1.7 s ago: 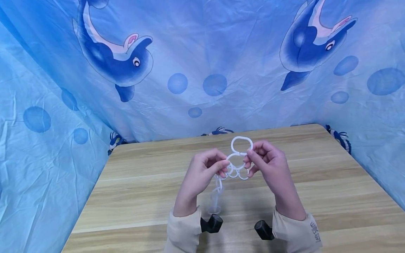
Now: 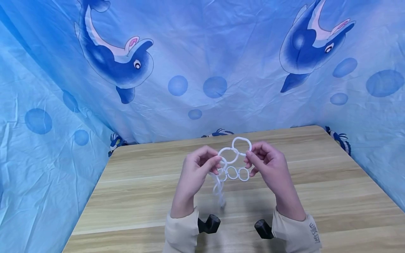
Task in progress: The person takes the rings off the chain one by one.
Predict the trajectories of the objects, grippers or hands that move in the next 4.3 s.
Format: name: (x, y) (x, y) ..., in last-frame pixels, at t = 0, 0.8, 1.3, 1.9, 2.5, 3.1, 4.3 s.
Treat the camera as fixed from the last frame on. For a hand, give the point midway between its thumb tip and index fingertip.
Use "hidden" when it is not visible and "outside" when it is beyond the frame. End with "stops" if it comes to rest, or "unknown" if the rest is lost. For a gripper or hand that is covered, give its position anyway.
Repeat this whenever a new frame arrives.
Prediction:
white plastic ring: (242, 146) (240, 147) (239, 147) (239, 148) (241, 148) (242, 150) (233, 162)
right hand: (244, 154) (242, 155) (241, 155) (241, 156) (241, 155) (240, 157) (235, 164)

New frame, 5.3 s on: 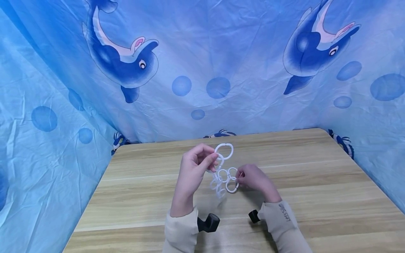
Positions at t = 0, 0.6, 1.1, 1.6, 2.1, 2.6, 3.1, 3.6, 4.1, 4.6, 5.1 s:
white plastic ring chain: (217, 178) (215, 178) (213, 178) (213, 177) (208, 176) (205, 193) (209, 205) (211, 209) (216, 210) stops
white plastic ring: (232, 185) (227, 188) stops
white plastic ring: (223, 151) (222, 151) (223, 151) (221, 151) (212, 152) (216, 168) (220, 179) (220, 188) (223, 190) (226, 188) (229, 188)
white plastic ring: hidden hidden (216, 164) (215, 163) (206, 163) (207, 180) (212, 192) (212, 198) (216, 204) (219, 201) (220, 200)
left hand: (214, 156) (213, 155) (214, 156) (211, 155) (201, 155) (206, 172) (211, 184) (211, 191) (214, 198) (216, 198) (217, 200)
right hand: (234, 183) (231, 189) (231, 191) (232, 189) (232, 186) (231, 187) (221, 190) (223, 197) (224, 195) (227, 190) (229, 187)

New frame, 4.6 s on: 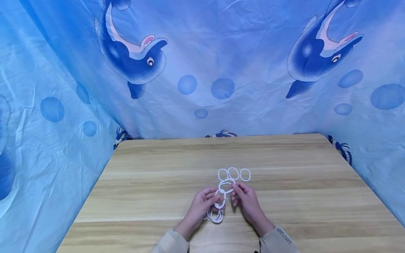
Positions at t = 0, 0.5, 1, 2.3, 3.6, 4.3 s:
white plastic ring chain: (217, 208) (218, 206) (216, 205) (214, 206) (213, 205) (210, 204)
white plastic ring: (220, 199) (220, 197) (219, 196) (219, 194) (216, 191) (212, 190)
left hand: (217, 195) (217, 198) (215, 196) (214, 196) (212, 193) (210, 191)

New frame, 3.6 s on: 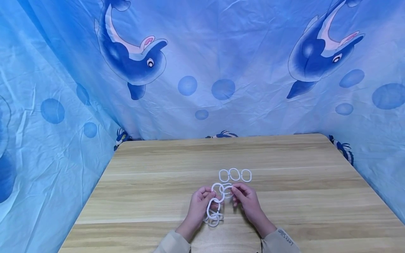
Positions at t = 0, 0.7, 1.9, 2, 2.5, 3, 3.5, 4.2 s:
white plastic ring: (229, 191) (227, 190) (237, 187) (237, 187) (240, 187) (238, 191) (238, 195) (238, 195)
right hand: (228, 191) (229, 188) (237, 182) (237, 182) (239, 183) (238, 186) stops

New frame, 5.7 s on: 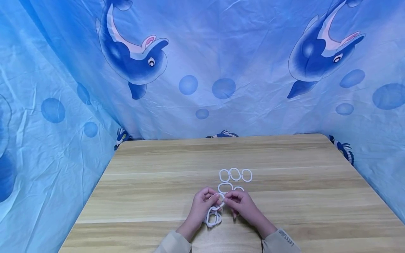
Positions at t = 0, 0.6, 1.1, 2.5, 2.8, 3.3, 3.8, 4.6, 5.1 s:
white plastic ring chain: (214, 212) (215, 212) (214, 210) (217, 207) (217, 207) (217, 206) (217, 204) (215, 201) (215, 201)
white plastic ring: (218, 200) (220, 197) (224, 192) (232, 184) (234, 183) (235, 182) (235, 182) (230, 182) (227, 184)
right hand: (220, 203) (223, 198) (227, 194) (235, 186) (237, 185) (239, 184) (239, 184) (233, 186) (229, 190)

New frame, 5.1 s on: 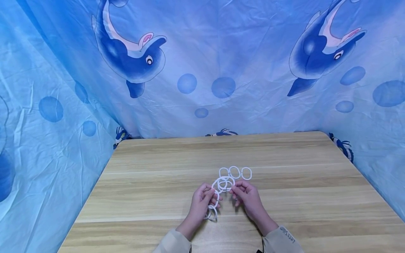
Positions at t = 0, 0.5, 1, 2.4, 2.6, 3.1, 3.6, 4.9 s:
white plastic ring: (227, 183) (224, 185) (225, 184) (226, 183) (226, 183) (227, 184) (229, 182) (241, 173)
right hand: (228, 189) (227, 191) (227, 191) (227, 190) (228, 190) (228, 190) (229, 189) (242, 180)

